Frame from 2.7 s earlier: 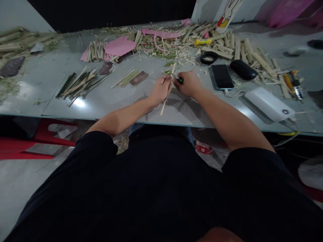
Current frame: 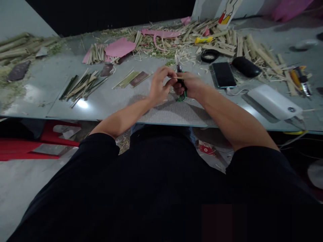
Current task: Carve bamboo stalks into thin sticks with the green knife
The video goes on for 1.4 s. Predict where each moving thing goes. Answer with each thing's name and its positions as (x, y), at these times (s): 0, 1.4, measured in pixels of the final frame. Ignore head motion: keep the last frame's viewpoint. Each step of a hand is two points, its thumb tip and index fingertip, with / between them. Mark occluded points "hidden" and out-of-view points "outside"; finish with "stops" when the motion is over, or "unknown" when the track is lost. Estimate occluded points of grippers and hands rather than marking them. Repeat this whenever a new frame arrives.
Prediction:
thin bamboo stick: (176, 78) (177, 54)
left hand: (176, 78)/(174, 80) (167, 64)/(165, 78)
right hand: (165, 73)/(176, 80) (173, 71)/(185, 77)

